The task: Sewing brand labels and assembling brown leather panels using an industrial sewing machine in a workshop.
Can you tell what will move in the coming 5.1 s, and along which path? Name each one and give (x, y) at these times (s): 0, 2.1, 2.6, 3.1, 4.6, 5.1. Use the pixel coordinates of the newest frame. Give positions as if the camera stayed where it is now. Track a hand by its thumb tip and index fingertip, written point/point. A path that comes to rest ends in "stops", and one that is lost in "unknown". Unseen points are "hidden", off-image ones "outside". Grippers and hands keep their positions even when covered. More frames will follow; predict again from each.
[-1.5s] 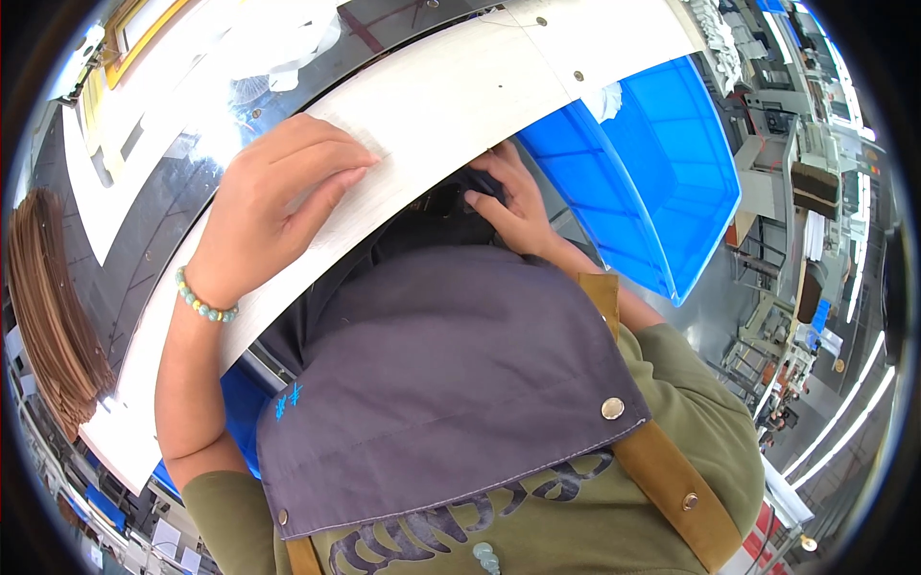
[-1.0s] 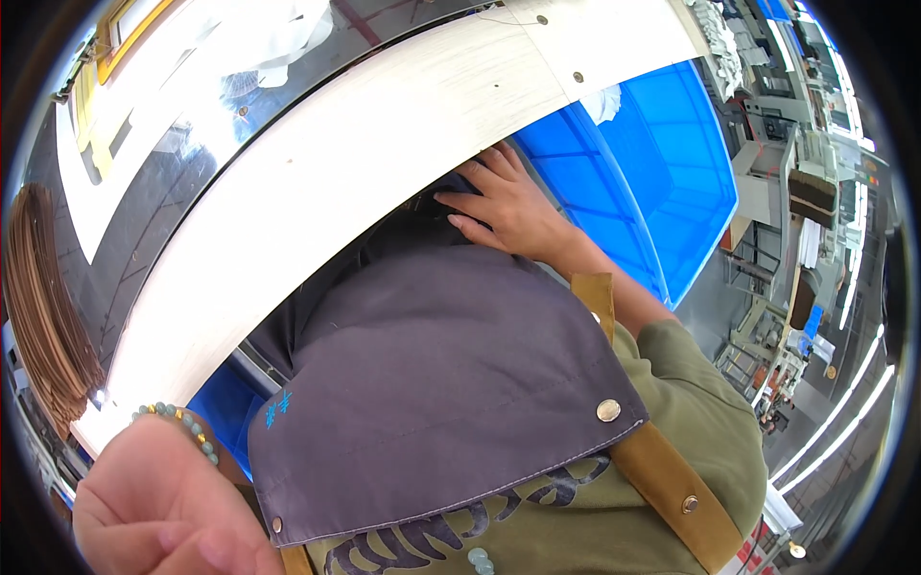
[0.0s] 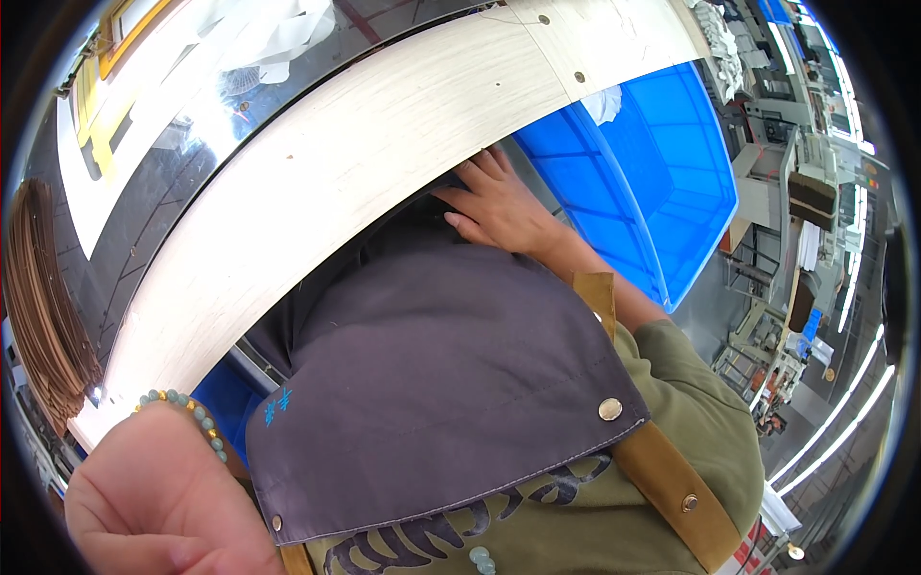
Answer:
right hand: (447, 219)/(435, 192) (455, 214)/(440, 191) (451, 215)/(446, 194) (450, 217)/(444, 193) (472, 217)/(443, 199) (449, 221)/(420, 189)

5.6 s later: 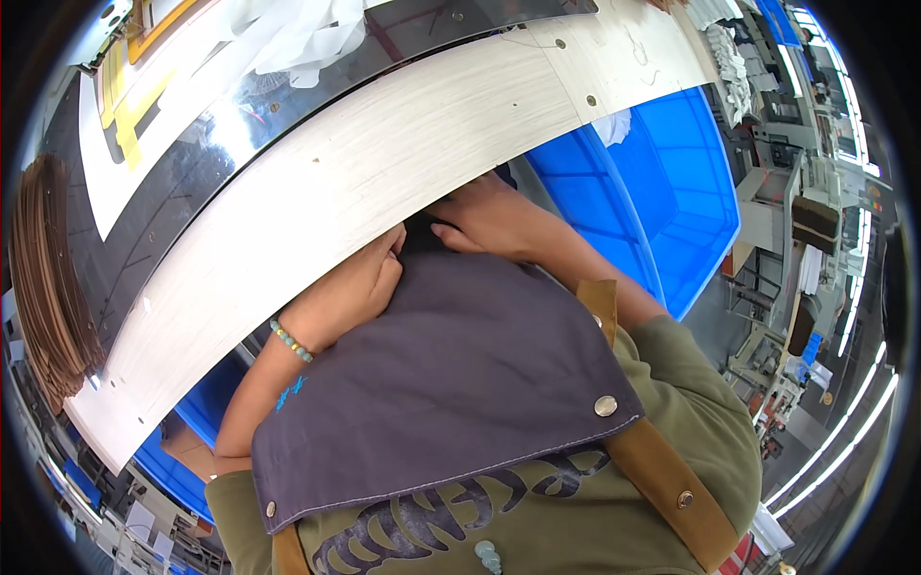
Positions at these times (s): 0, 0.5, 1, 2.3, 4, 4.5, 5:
left hand: (382, 259)/(389, 250) (387, 284)/(407, 257) outside outside unknown
right hand: (438, 232)/(421, 203) (448, 226)/(427, 200) (441, 223)/(430, 200) (445, 221)/(435, 200) (464, 220)/(454, 194) (462, 226)/(442, 195) (465, 217)/(452, 193)

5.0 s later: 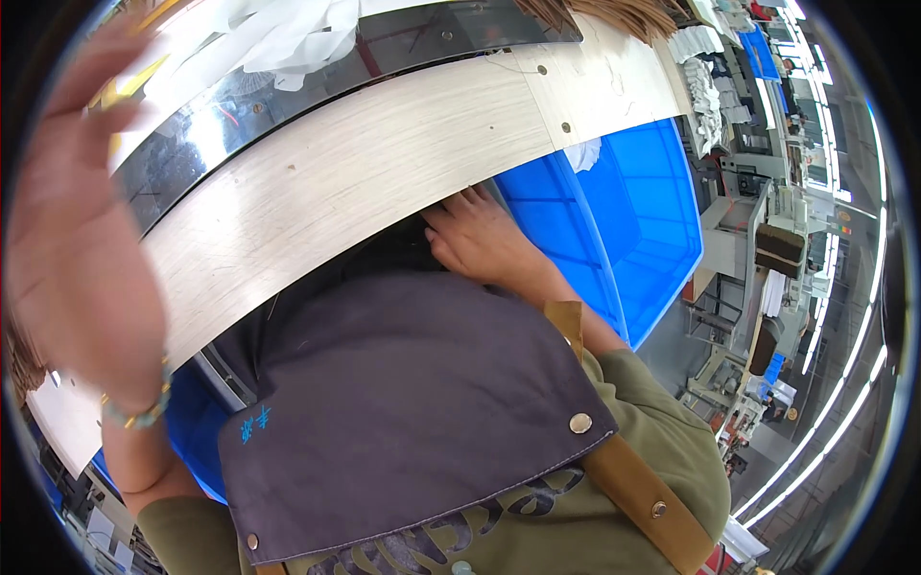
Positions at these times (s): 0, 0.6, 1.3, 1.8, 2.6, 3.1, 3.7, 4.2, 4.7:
white translucent backing strip: hidden hidden hidden hidden hidden hidden hidden (172, 47) (89, 95)
right hand: (431, 236)/(420, 211) (446, 235)/(445, 218) (400, 233)/(403, 213) (387, 224)/(388, 205) (431, 245)/(413, 220) outside outside (218, 30)/(218, 31) (207, 16)/(215, 20)

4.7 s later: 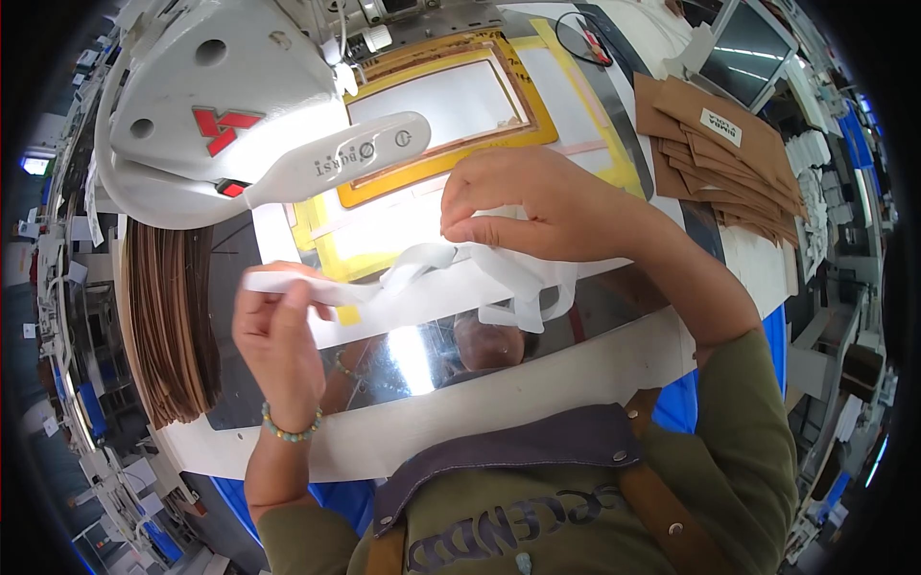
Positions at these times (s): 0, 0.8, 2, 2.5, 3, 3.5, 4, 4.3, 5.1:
white translucent backing strip: (334, 292) (468, 212) (454, 220) (449, 118) (394, 156) (380, 150) (377, 145) (371, 141) (466, 129)
left hand: (296, 286)/(296, 274) (383, 266)/(386, 242) (434, 231)/(433, 202) (384, 250)/(379, 231) (392, 258)/(357, 215) (400, 258)/(359, 208) (399, 258)/(357, 208) (396, 259)/(356, 206) (382, 232)/(353, 202)
right hand: (463, 261)/(458, 244) (537, 195)/(516, 193) (492, 232)/(501, 239) (485, 109)/(486, 111) (433, 147)/(426, 147) (411, 140)/(412, 136) (415, 155)/(411, 150) (411, 165)/(411, 154) (501, 107)/(500, 107)

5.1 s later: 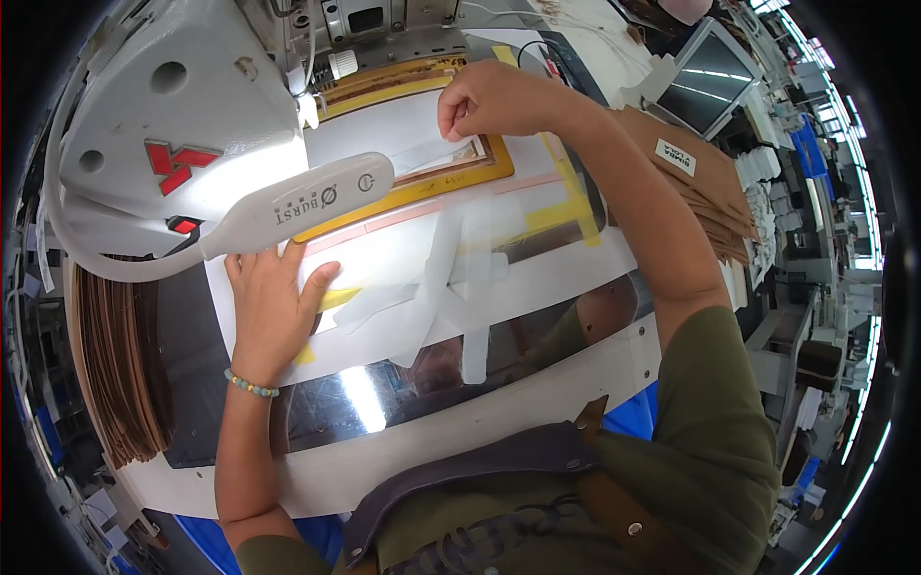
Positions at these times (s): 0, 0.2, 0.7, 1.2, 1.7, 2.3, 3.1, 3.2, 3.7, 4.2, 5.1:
white translucent backing strip: (417, 155) (424, 154) (420, 152) (423, 148) (421, 149) (410, 146) (396, 142) stops
loose bunch of white backing strips: (449, 295) (449, 295) (449, 295) (449, 295) (449, 295) (449, 295) (441, 311) (441, 317) (454, 341) stops
left hand: (333, 266)/(303, 232) (326, 262)/(300, 231) (326, 261)/(300, 227) (325, 262)/(301, 226) (333, 266)/(308, 227) (331, 268)/(305, 234) (406, 344)/(409, 279) (408, 351)/(409, 289) (99, 319)/(88, 305) (59, 297)/(59, 296) (58, 286)/(57, 285)
right hand: (456, 136)/(455, 136) (474, 146)/(470, 147) (475, 145)/(471, 150) (471, 126)/(482, 139) (426, 125)/(413, 142) (373, 188)/(357, 188) (481, 308)/(454, 265) (481, 316)/(459, 266) (545, 268)/(517, 248) (563, 441)/(551, 426) (517, 419)/(501, 394)

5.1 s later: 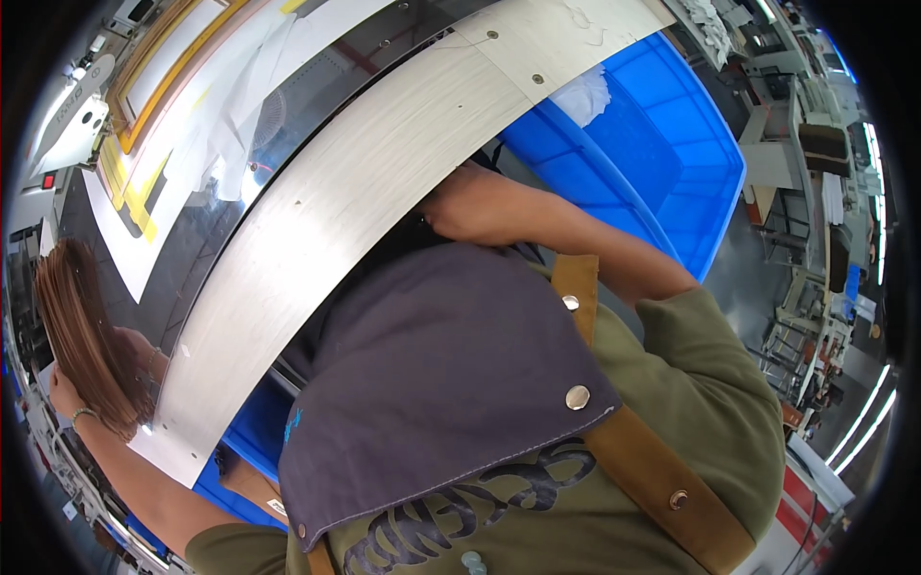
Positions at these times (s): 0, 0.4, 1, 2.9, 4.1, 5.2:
brown leather panel: hidden hidden hidden (47, 345) (102, 285) (113, 234)
left hand: (53, 363)/(54, 365) (47, 376)/(47, 376) (55, 350)/(55, 346) (48, 343)/(51, 338) (145, 374)/(136, 366) (118, 261)/(93, 256)
right hand: (436, 226)/(408, 207) (430, 234)/(407, 229) (434, 229)/(405, 217) unknown

